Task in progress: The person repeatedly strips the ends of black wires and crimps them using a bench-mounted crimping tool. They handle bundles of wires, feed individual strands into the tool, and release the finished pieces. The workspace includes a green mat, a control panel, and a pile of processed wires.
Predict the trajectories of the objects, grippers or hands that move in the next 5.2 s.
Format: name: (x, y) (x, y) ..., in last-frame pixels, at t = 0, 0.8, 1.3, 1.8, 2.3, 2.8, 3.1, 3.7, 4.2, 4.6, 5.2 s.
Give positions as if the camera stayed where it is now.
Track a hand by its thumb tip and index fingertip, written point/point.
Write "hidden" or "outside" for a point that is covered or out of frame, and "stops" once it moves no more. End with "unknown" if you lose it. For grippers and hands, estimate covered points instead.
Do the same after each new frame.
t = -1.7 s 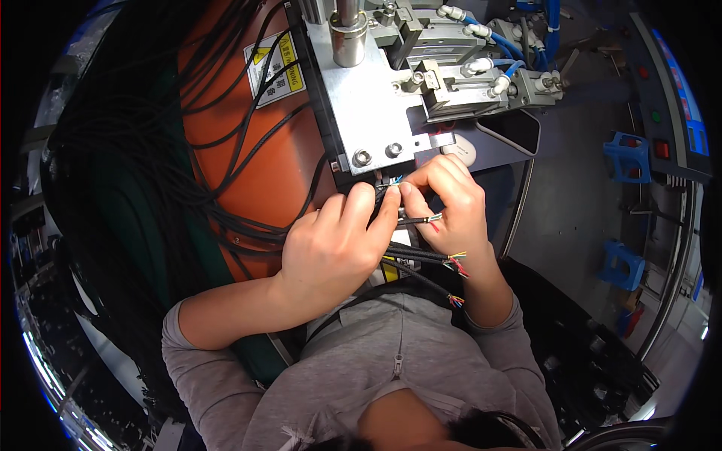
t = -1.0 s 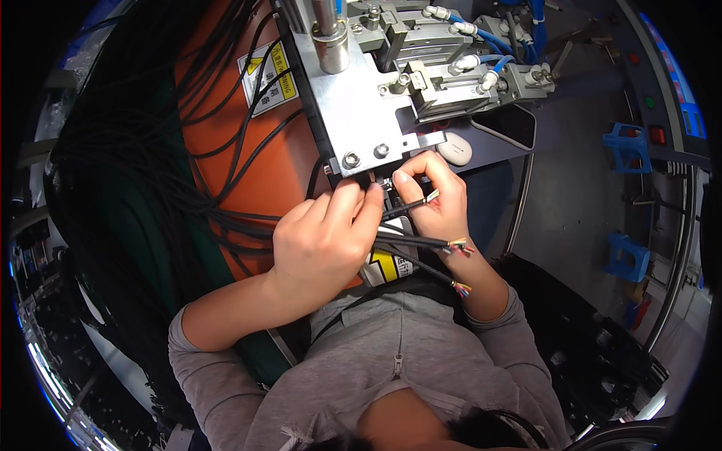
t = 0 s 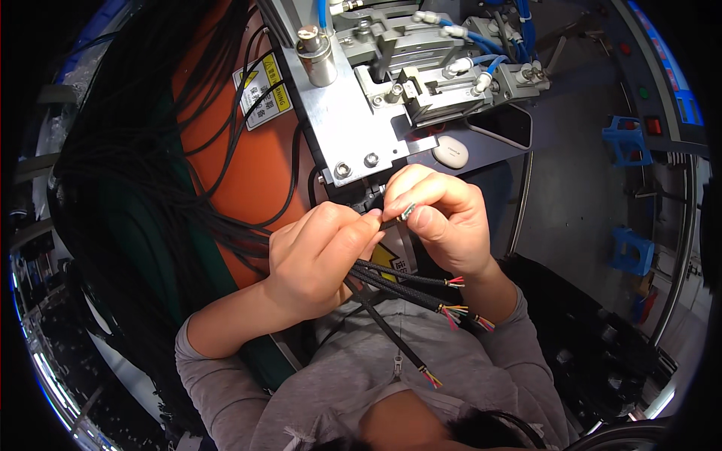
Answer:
black cable with colored wire ends: (389, 222) (385, 216) (375, 216) (380, 215) (385, 216) (391, 188) (381, 195) (385, 190) (378, 191) hidden hidden
black cable with colored wire ends: hidden hidden hidden hidden hidden hidden hidden hidden (405, 257) (398, 243) (387, 217)
left hand: (376, 232)/(373, 212) (378, 228)/(373, 213) (373, 228)/(368, 217) (371, 226)/(369, 216) (369, 232)/(376, 208) (359, 227)/(377, 192) (362, 229)/(381, 199) (367, 218)/(382, 194) (352, 223)/(365, 200) (359, 219)/(357, 201) (375, 236)/(381, 205)
right hand: (403, 220)/(393, 214) (397, 218)/(397, 199) (382, 221)/(389, 208) (390, 215)/(398, 207) (396, 216)/(407, 205) (399, 185)/(403, 183) (401, 191)/(402, 189) (399, 187)/(403, 183) (395, 185)/(403, 185) (435, 257)/(432, 240) (386, 225)/(399, 197)

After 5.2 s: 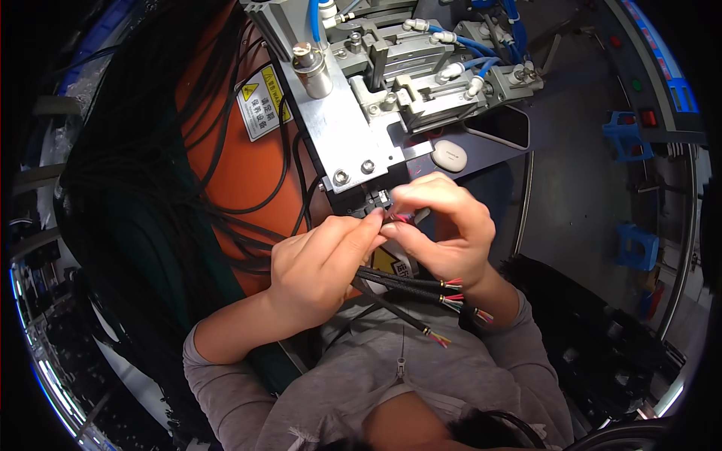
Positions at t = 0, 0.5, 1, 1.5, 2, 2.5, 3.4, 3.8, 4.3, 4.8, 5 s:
black cable with colored wire ends: (385, 221) (377, 221) (370, 214) (379, 210) (392, 202) (382, 196) (380, 196) (375, 194) hidden hidden hidden
black cable with colored wire ends: hidden (398, 269) (406, 262) (414, 245) (418, 258) (415, 254) (411, 232) (407, 241) (400, 237) (387, 226) (378, 225)
black cable with colored wire ends: hidden hidden hidden hidden hidden hidden hidden hidden (398, 261) (375, 320) (371, 324)
left hand: (374, 240)/(378, 209) (372, 234)/(366, 223) (363, 230)/(362, 223) (360, 224)/(371, 213) (375, 236)/(385, 213) (365, 221)/(383, 199) (367, 218)/(372, 199) (358, 221)/(371, 197) (362, 223)/(362, 201) (378, 237)/(378, 214) (374, 231)/(369, 219)
right hand: (384, 228)/(395, 202) (378, 218)/(389, 207) (376, 214)/(388, 209) (394, 212)/(403, 200) (401, 197)/(403, 192) (398, 193)/(403, 193) (394, 188)/(393, 189) (392, 188)/(397, 184) (438, 251)/(444, 234) (389, 227)/(401, 208) (381, 225)/(384, 208)

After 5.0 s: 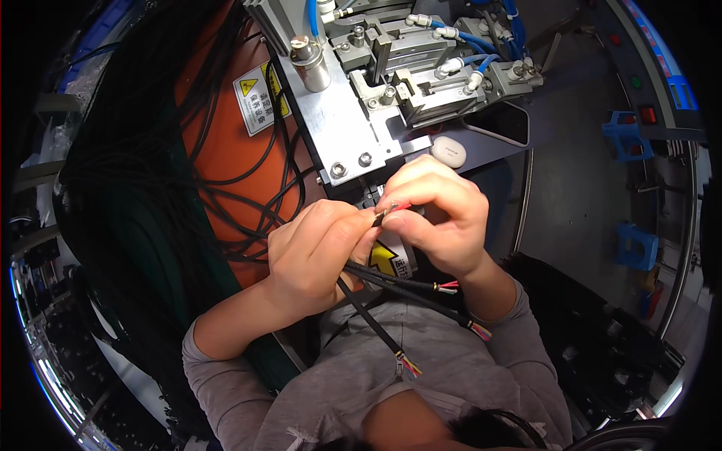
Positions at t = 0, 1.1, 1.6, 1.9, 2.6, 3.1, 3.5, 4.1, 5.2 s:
black cable with colored wire ends: (378, 219) (391, 203) (377, 193) (376, 193) (371, 196) hidden hidden hidden hidden
black cable with colored wire ends: hidden hidden hidden hidden (400, 256) (412, 203) (402, 216) (391, 233) (376, 198)
black cable with colored wire ends: hidden hidden hidden hidden hidden hidden (391, 292) (379, 301) (382, 283)
black cable with colored wire ends: (370, 319) (398, 287) (407, 262) (407, 258) (400, 266) (391, 262) (387, 312) (372, 319) (379, 286)
left hand: (374, 226)/(369, 213) (359, 226)/(381, 198) (361, 223)/(382, 197) (364, 221)/(373, 197) (347, 228)/(353, 205) (373, 230)/(364, 200) (390, 241)/(386, 208) (385, 240)/(376, 221) (363, 217)/(366, 199)
right hand: (380, 219)/(384, 202) (404, 207)/(404, 206) (395, 186)/(399, 181) (396, 187)/(399, 185) (387, 185)/(396, 190) (451, 235)/(463, 199) (405, 222)/(418, 211) (393, 250)/(415, 210) (384, 203)/(392, 191)

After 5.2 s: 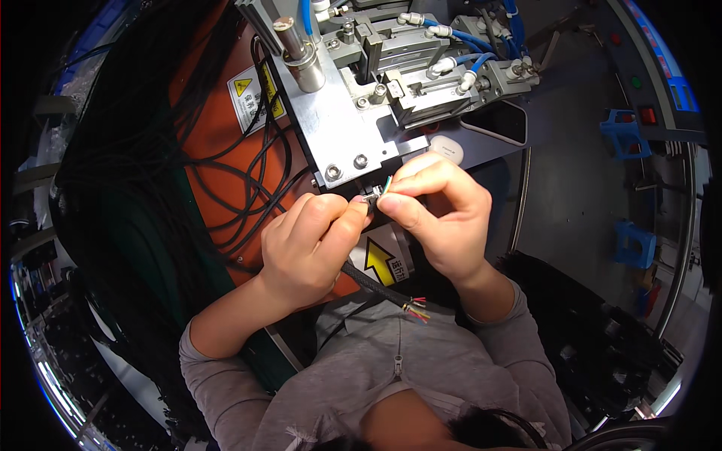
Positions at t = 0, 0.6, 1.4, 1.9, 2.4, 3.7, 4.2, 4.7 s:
black cable with colored wire ends: (378, 285) (377, 277) (393, 269) (390, 267) (387, 265) (390, 223) (376, 243) (367, 216)
black cable with colored wire ends: (375, 289) (376, 280) (399, 267) (401, 260) (395, 264) (378, 317) (366, 312) (373, 288)
left hand: (358, 219)/(362, 201) (349, 215)/(362, 194) (361, 232)/(373, 200) (360, 226)/(368, 196) (353, 223)/(371, 197) (382, 240)/(376, 214) (380, 248)/(363, 232) (368, 228)/(356, 218)
right hand: (379, 205)/(387, 193) (382, 201)/(396, 193) (392, 190)/(396, 186) (393, 193)/(400, 195) (392, 191)/(393, 191) (397, 226)/(409, 208) (373, 250)/(388, 212) (374, 212)/(390, 207)

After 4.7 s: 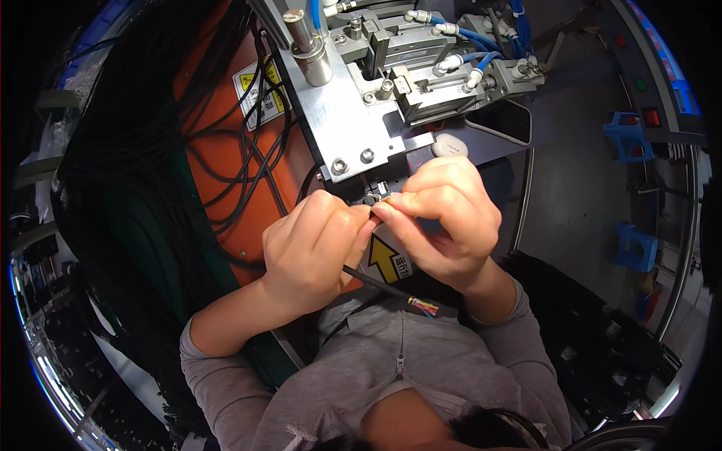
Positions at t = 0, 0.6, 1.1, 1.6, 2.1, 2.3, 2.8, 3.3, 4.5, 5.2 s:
black cable with colored wire ends: (372, 211) (381, 200) (376, 190) (374, 192) (374, 189) (369, 193) hidden hidden hidden hidden
black cable with colored wire ends: (377, 284) (389, 279) (402, 257) (401, 256) (396, 228) (390, 244) (388, 227) (377, 222) (391, 198) (379, 189)
left hand: (373, 223)/(362, 213) (362, 221)/(373, 201) (365, 222)/(378, 194) (364, 217)/(376, 193) (359, 209)/(367, 194) (343, 222)/(347, 206) (381, 237)/(379, 225) (373, 226)/(368, 224) (372, 230)/(394, 204) (366, 217)/(382, 191)
right hand: (380, 207)/(396, 202) (392, 202)/(406, 197) (396, 185)/(400, 183) (396, 185)/(400, 185) (389, 178)/(396, 179) (395, 180)/(402, 174) (396, 227)/(415, 193) (379, 221)/(384, 210) (407, 195)/(408, 188) (397, 185)/(401, 185)

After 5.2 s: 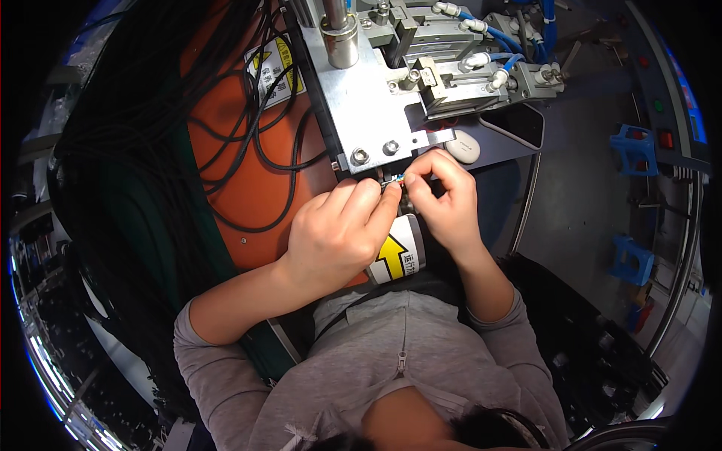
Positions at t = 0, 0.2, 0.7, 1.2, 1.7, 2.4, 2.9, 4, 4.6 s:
bundle of black cables: (159, 194) (159, 194) (159, 194) (159, 194) (159, 194) (159, 194) (122, 171) (152, 213) (112, 268)
left hand: (376, 209)/(396, 184) (375, 204)/(387, 183) (344, 206)/(350, 189) outside outside (106, 157)/(122, 150) (68, 104)/(92, 102) (100, 197)/(114, 195) (189, 259)/(179, 244)
right hand: (409, 178)/(413, 178) (409, 174)/(410, 178) (427, 162)/(426, 166) (455, 165)/(452, 167) (440, 182)/(436, 184) (207, 284)/(210, 230) (154, 168)/(161, 176) (164, 149)/(171, 155) (140, 137)/(135, 169)

